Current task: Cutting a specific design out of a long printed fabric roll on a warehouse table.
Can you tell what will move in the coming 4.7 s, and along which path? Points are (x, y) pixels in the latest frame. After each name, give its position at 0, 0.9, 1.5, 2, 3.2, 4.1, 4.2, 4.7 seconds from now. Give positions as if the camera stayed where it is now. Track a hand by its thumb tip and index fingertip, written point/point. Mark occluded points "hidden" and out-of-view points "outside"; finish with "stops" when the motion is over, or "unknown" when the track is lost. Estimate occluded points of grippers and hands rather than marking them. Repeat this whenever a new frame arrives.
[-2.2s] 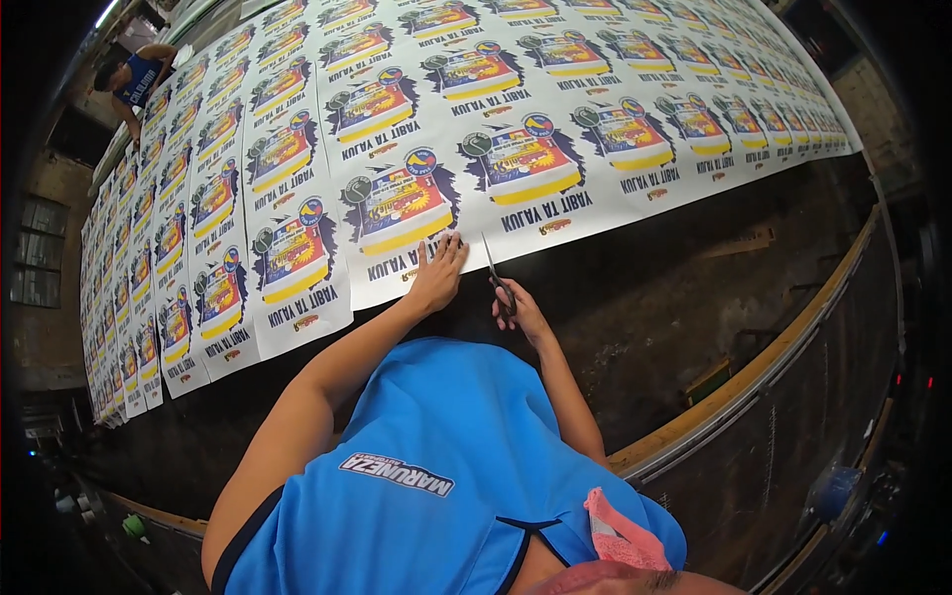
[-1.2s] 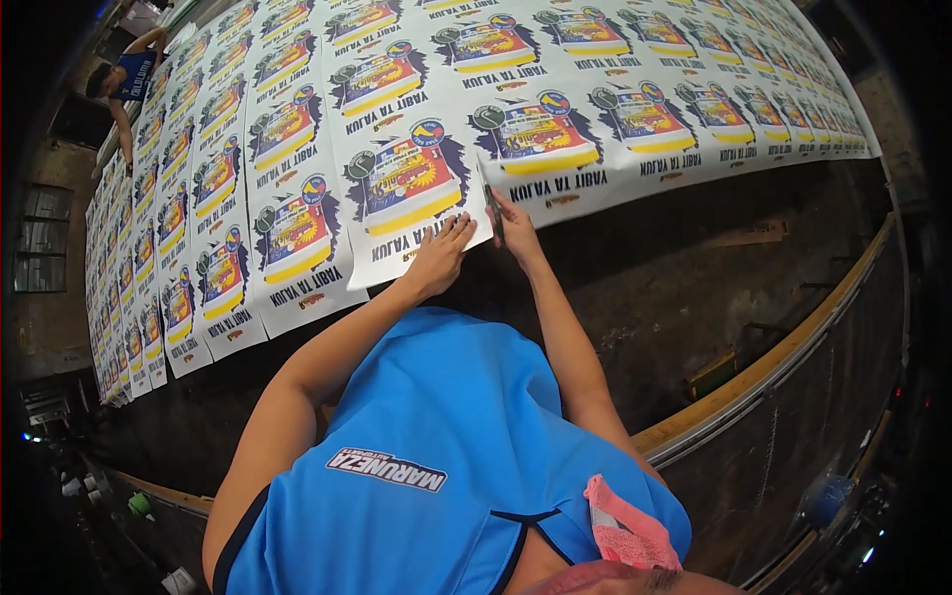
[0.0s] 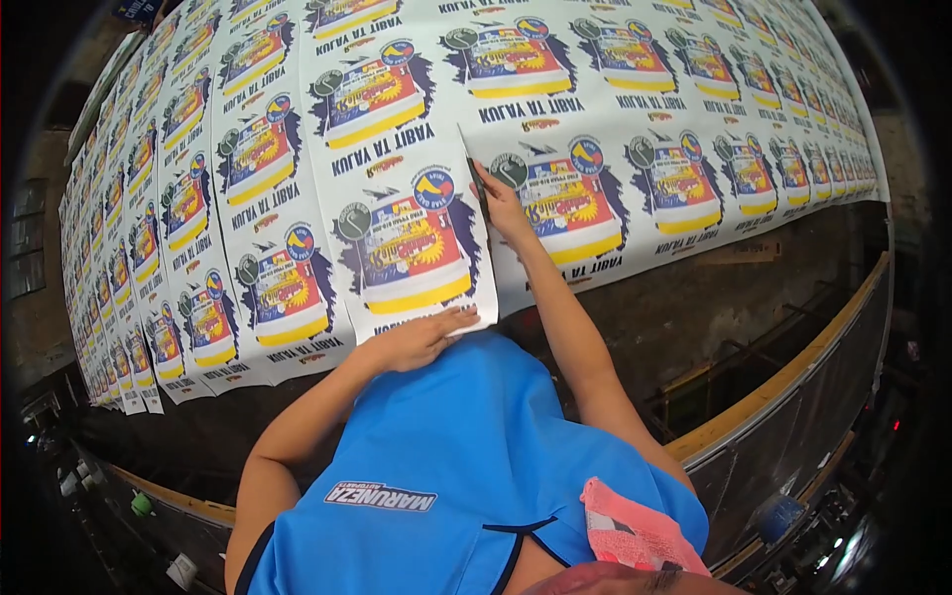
black-handled scissors: (474, 173) outside (618, 137) (647, 290) (639, 299) (632, 224) (627, 200) (581, 81)
long white printed fabric sheet: (431, 171) (377, 121) (422, 129) (524, 136) (596, 180) (609, 174) (609, 168) (571, 89)
left hand: (455, 337)/(477, 316) (457, 306)/(473, 313) (482, 310)/(458, 261) (481, 305)/(449, 249) (608, 306)/(622, 250) (602, 290)/(628, 259) (604, 291)/(630, 259) (609, 278)/(626, 266)
right hand: (469, 184)/(471, 160) outside (616, 146)/(616, 124) (648, 297)/(651, 277) (637, 314)/(631, 287) (634, 234)/(631, 213) (626, 209)/(623, 188) (578, 87)/(573, 70)

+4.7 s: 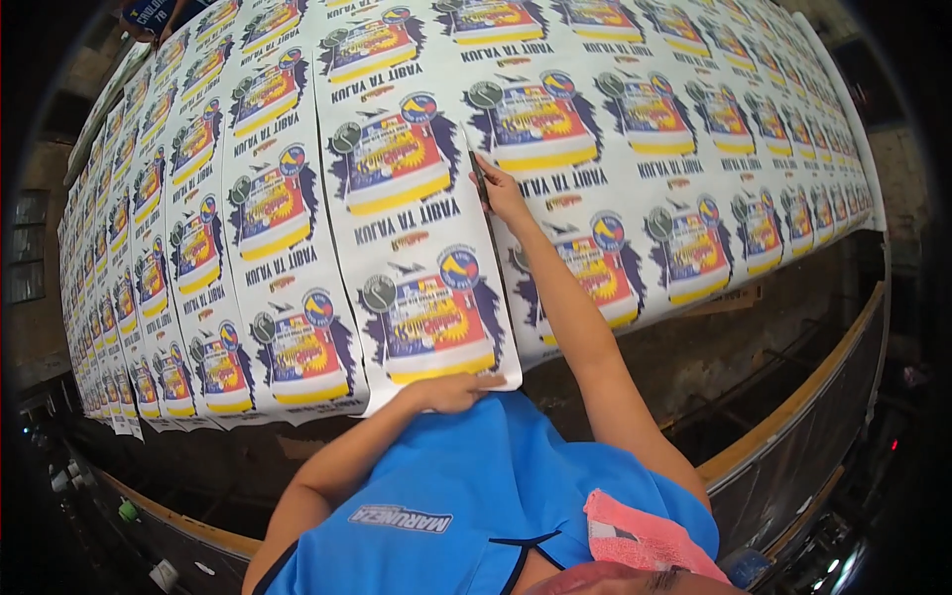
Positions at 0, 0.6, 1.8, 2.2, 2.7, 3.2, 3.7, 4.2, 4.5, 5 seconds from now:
black-handled scissors: (476, 168) (442, 27) (684, 330) (625, 355) (638, 371) (643, 354) (638, 272) (616, 158) (585, 91) outside
long white printed fabric sheet: (431, 201) (390, 183) (533, 229) (611, 241) (616, 243) (625, 251) (628, 240) (584, 186) (553, 177) (512, 189)
left hand: (477, 396)/(504, 381) (480, 390)/(504, 382) (504, 371)/(477, 319) (541, 358)/(540, 314) (613, 357)/(636, 323) (611, 363)/(634, 333) (623, 367)/(644, 341) (626, 356)/(641, 345) (627, 343)/(637, 344) (634, 334)/(636, 340)
right hand: (471, 177)/(470, 155) (432, 24)/(428, 22) (681, 339)/(688, 323) (624, 369)/(627, 343) (640, 382)/(639, 359) (643, 364)/(644, 338) (639, 283)/(638, 259) (618, 167)/(612, 147) (597, 94)/(590, 79) outside

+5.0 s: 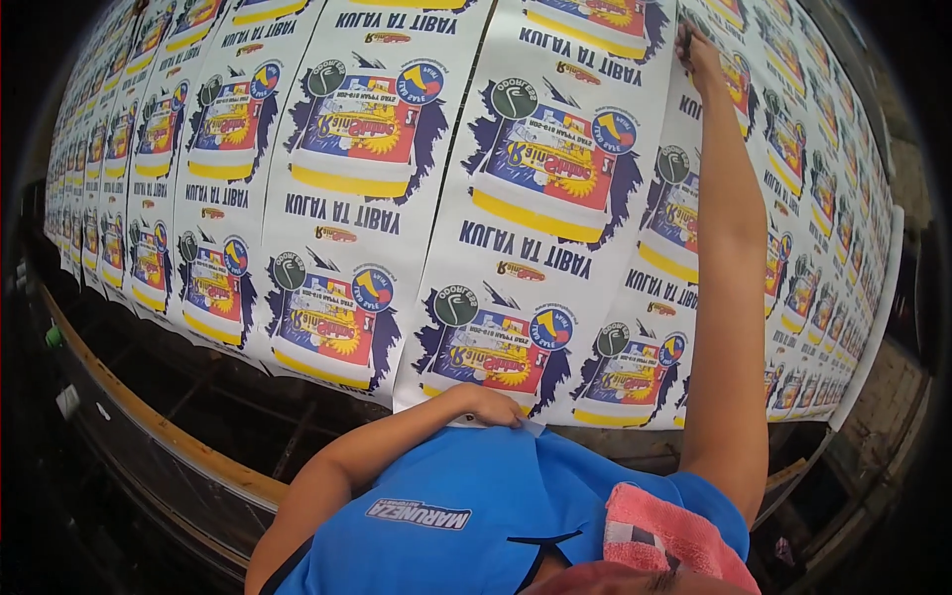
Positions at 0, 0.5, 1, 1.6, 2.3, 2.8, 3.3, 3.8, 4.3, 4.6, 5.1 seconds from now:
black-handled scissors: (684, 33) (712, 269) (654, 417) (616, 435) (635, 464) (649, 435) (680, 410) (670, 405) (691, 346) (714, 281) (749, 161)
long white printed fabric sheet: (476, 223) (540, 258) (645, 320) (681, 397) (684, 397) (681, 401) (686, 401) (697, 399) (702, 380) (702, 349) (682, 277)
left hand: (520, 431)/(523, 429) (505, 433)/(519, 421) (505, 414)/(511, 375) (599, 451)/(636, 426) (613, 436)/(646, 430) (614, 443)/(645, 435) (621, 453)/(647, 443) (623, 458)/(650, 448) (622, 459)/(645, 447) (627, 455)/(644, 444) (633, 450)/(641, 442)
right hand: (683, 29)/(674, 18) (713, 282)/(719, 261) (667, 418)/(662, 411) (619, 448)/(619, 417) (632, 473)/(639, 451) (645, 444)/(654, 425) (677, 424)/(681, 404) (668, 419)/(671, 397) (686, 357)/(694, 335) (711, 287)/(716, 267) (743, 162)/(744, 143)

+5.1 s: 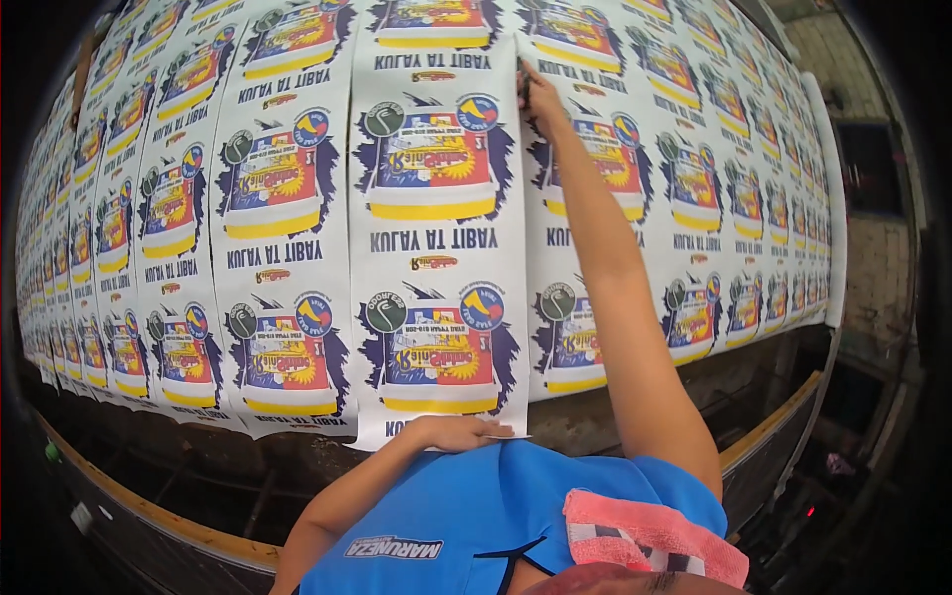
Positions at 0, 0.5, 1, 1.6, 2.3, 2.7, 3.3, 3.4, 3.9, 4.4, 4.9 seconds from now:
black-handled scissors: (522, 74) (518, 28) (671, 283) (621, 389) (612, 412) (619, 422) (636, 352) (640, 337) (640, 227) (630, 111) (629, 49)
long white printed fabric sheet: (439, 223) (416, 232) (504, 255) (600, 292) (640, 341) (629, 321) (640, 330) (638, 329) (654, 274) (591, 220) (565, 215)
left hand: (490, 442)/(510, 431) (505, 439)/(507, 427) (492, 418)/(487, 382) (493, 414)/(474, 368) (605, 421)/(629, 384) (595, 398)/(618, 375) (602, 407)/(626, 383) (603, 407)/(625, 383) (628, 406)/(628, 391) (620, 379)/(605, 382) (611, 376)/(597, 385)
right hand: (512, 78)/(509, 61) (520, 32)/(513, 18) (670, 292)/(675, 271) (623, 393)/(617, 378) (611, 427)/(609, 400) (617, 431)/(620, 407) (634, 362)/(638, 339) (636, 344)/(640, 321) (639, 230)/(637, 210) (623, 110)/(621, 97) (627, 46)/(624, 36)

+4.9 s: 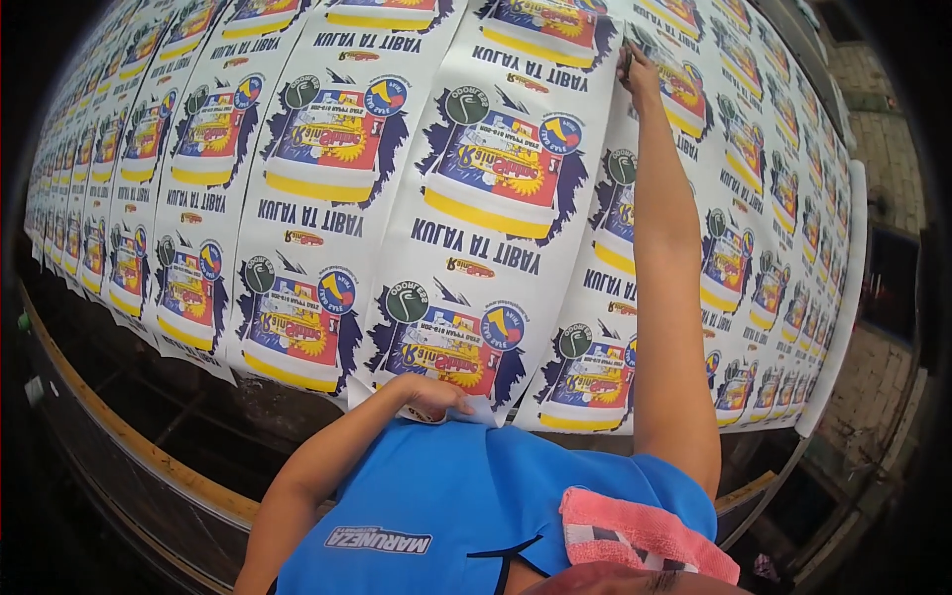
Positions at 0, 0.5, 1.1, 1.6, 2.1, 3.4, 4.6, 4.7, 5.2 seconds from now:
black-handled scissors: (626, 55) (649, 249) (637, 435) (610, 463) (612, 472) (675, 279) (729, 259) (736, 300) (714, 430)
long white printed fabric sheet: (461, 223) (492, 250) (589, 323) (636, 404) (639, 397) (672, 309) (648, 275) (666, 291) (693, 340)
left hand: (475, 416)/(467, 419) (491, 434)/(489, 429) (483, 426)/(492, 385) (565, 461)/(594, 433) (594, 446)/(621, 436) (621, 455)/(617, 444) (627, 440)/(620, 438) (623, 442)/(620, 433) (592, 433)/(617, 393)
right hand: (623, 51)/(625, 40) (647, 257)/(652, 236) (638, 437)/(636, 426) (609, 480)/(606, 453) (608, 483)/(614, 463) (673, 283)/(681, 262) (728, 266)/(732, 250) (733, 304)/(737, 290) (711, 436)/(716, 424)

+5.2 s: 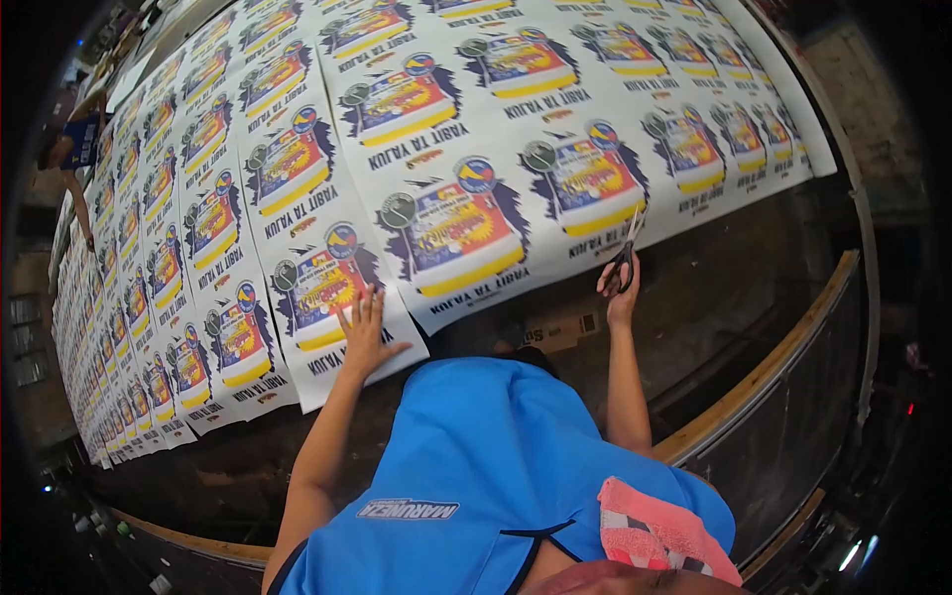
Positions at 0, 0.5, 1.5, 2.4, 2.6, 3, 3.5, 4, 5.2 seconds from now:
black-handled scissors: (625, 254) (555, 308) (571, 305) (505, 152) (480, 106) (438, 45) (456, 38) (710, 186) (665, 257)
long white printed fabric sheet: (402, 186) (471, 206) (489, 221) (458, 151) (437, 126) (407, 134) (416, 125) (519, 125) (602, 150)
left hand: (410, 348)/(379, 292) (479, 324)/(460, 265) (521, 310)/(542, 272) (524, 301)/(546, 277) (535, 283)/(544, 277) (525, 266)/(528, 285) (533, 262)/(538, 285) (531, 281)/(493, 226) (642, 260)/(640, 208)
right hand: (622, 263)/(625, 245) (556, 322)/(552, 298) (570, 312)/(564, 287) (503, 162)/(501, 143) (483, 110)/(477, 93) (439, 41)/(438, 34) (466, 38)/(455, 30) (708, 187)/(711, 176) (674, 272)/(657, 258)

